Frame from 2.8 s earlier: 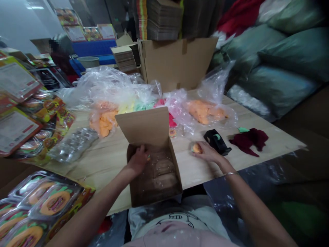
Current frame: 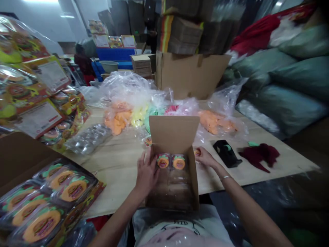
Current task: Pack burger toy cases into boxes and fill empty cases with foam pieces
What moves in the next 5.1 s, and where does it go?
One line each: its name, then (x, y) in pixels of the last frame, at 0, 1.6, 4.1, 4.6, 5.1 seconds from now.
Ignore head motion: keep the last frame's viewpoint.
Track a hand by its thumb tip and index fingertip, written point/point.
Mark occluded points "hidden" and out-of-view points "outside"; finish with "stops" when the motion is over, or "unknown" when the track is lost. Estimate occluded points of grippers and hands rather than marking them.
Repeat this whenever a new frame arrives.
open display box with brown lid: (172, 170) (178, 164) (178, 162) hidden hidden
burger toy case: (197, 152) (168, 173) stops
burger toy case: (148, 141) (135, 148) (182, 173) hidden hidden
left hand: (157, 168)/(158, 157) (139, 151)/(128, 154) unknown
right hand: (194, 157)/(196, 151) (173, 163)/(175, 147) (184, 174)/(178, 166) unknown

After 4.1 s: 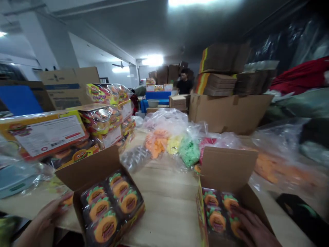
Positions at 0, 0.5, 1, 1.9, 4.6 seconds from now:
open display box with brown lid: (229, 206) hidden hidden (237, 207) (235, 206)
burger toy case: (239, 225) hidden hidden hidden (247, 223)
burger toy case: (67, 200) (50, 216) (98, 228) (237, 204) (229, 243)

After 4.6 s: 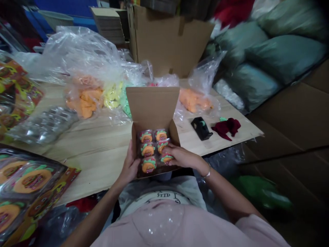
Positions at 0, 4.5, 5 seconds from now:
open display box with brown lid: (155, 141) (158, 123) (158, 123)
burger display box with folding yellow lid: (26, 189) (26, 189) (117, 155)
burger toy case: (167, 159) (172, 137) (172, 137)
left hand: (140, 158)/(132, 141) (22, 137)/(45, 124) (99, 169)/(93, 165)
right hand: (170, 165)/(162, 158) (162, 167)/(158, 163) (146, 160)/(144, 157)

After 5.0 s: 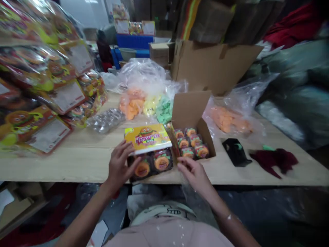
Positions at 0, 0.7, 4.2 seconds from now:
burger display box with folding yellow lid: (149, 154) (100, 174) (100, 174)
clear plastic bag: hidden (178, 180) (125, 203)
left hand: (141, 161)/(138, 157) (156, 155)/(154, 154) (106, 206)/(106, 207)
right hand: (178, 166)/(175, 162) (198, 158)/(194, 158) (141, 150)/(137, 148)

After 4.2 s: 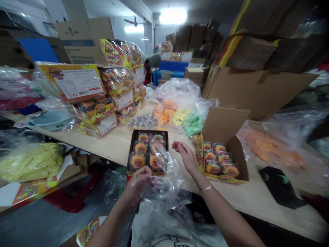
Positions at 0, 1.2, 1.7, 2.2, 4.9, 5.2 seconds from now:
clear plastic bag: (163, 180) (145, 196) (163, 207) (165, 220) (145, 179) (147, 182)
right hand: (177, 145)/(172, 143) (161, 177)/(158, 177) (181, 182)/(183, 184) (181, 186)/(182, 190) (169, 151)/(168, 154) (169, 161)/(170, 162)

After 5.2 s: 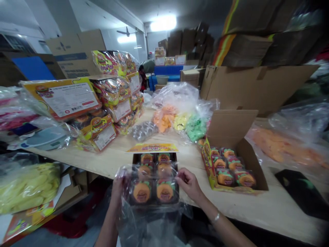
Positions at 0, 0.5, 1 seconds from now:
right hand: (176, 177)/(177, 177) (171, 166)/(168, 166) (172, 173)/(171, 176)

